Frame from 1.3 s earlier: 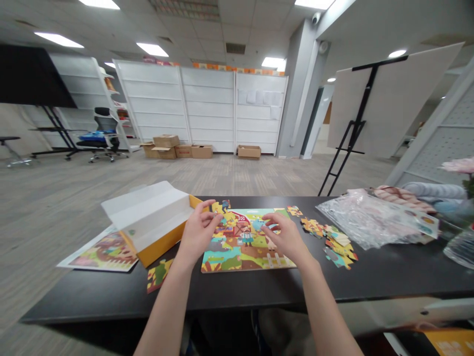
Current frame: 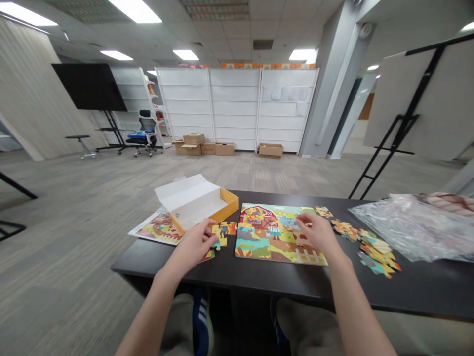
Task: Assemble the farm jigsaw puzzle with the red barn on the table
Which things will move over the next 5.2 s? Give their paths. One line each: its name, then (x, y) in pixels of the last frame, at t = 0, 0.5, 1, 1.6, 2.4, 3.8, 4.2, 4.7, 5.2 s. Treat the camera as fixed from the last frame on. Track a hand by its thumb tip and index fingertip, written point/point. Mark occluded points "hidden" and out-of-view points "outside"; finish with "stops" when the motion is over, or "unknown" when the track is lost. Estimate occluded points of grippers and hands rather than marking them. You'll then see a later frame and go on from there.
yellow and dark blue puzzle piece: (219, 236) (223, 246) stops
green and brown puzzle piece: (208, 254) (210, 249) (206, 248) (243, 242) (271, 220) hidden hidden hidden hidden
light blue puzzle piece: (289, 223) (289, 223) (289, 223) (289, 223) (289, 223) (289, 223) (289, 223) (299, 224) (294, 222)
left hand: (220, 236)/(218, 227) (217, 245)/(216, 237) (206, 254)/(206, 238) (243, 230)/(239, 237) (282, 219)/(280, 217) (271, 223)/(272, 223) (292, 231)/(293, 225) (293, 229)/(297, 223) (292, 229)/(296, 219)
right hand: (298, 220)/(296, 222) (301, 219)/(298, 221) (322, 215)/(319, 217) (311, 214)/(308, 216) (309, 216)/(313, 210) (310, 221)/(311, 221) (315, 221)/(310, 220) (317, 224)/(309, 219) (318, 226)/(306, 218)

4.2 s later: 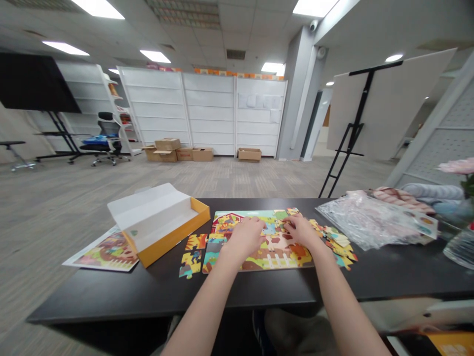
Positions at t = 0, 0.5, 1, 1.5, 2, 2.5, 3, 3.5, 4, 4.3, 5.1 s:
left hand: (263, 237)/(265, 230) (266, 234)/(270, 227) (264, 235)/(269, 223) (266, 229)/(271, 222) (269, 229)/(274, 224) (272, 232)/(274, 225) (272, 229)/(274, 224) (260, 232)/(262, 222) (254, 229)/(260, 220) (258, 228)/(265, 221) (264, 227)/(264, 228)

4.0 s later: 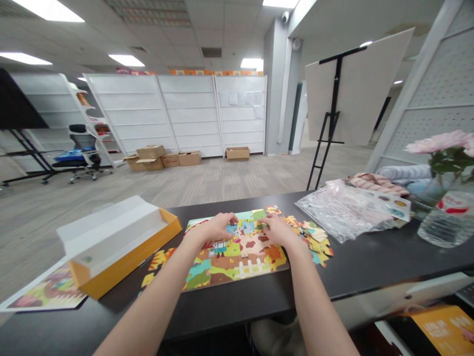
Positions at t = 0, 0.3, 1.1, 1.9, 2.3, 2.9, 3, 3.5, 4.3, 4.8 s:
cream, green and teal puzzle piece: hidden hidden hidden (317, 234) (311, 228) (304, 219) (282, 219) (200, 253) (174, 238) (133, 235)
left hand: (229, 236)/(236, 224) (233, 234)/(241, 225) (239, 232)/(241, 232) (230, 238)/(234, 234) (209, 244)/(214, 240) (188, 245)/(193, 241) (187, 244)/(191, 240) (197, 258)/(201, 242) (172, 246)/(171, 230) (134, 240)/(128, 226)
right hand: (267, 228)/(258, 222) (266, 228)/(258, 222) (266, 228)/(258, 222) (263, 235)/(257, 223) (303, 222)/(305, 218) (300, 225)/(303, 219) (284, 226)/(287, 217) (206, 264)/(204, 238) (205, 230)/(208, 227) (203, 239)/(196, 225)

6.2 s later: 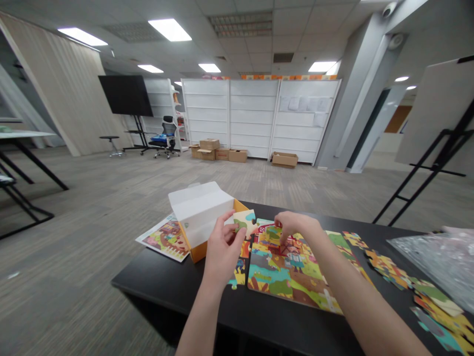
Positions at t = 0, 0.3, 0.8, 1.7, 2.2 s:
cream, green and teal puzzle piece: (245, 222) (243, 225) (233, 240) (234, 248) (234, 248)
green and yellow puzzle piece: (273, 235) (277, 234) (303, 258) (303, 283) (300, 284)
left hand: (246, 227)/(234, 212) (240, 230)/(234, 215) (229, 243)/(226, 228) (285, 280)/(284, 276) (289, 283)/(285, 282)
right hand: (284, 247)/(277, 229) (286, 242)/(281, 229) (305, 258)/(307, 253) (302, 277)/(307, 277) (302, 285)/(300, 275)

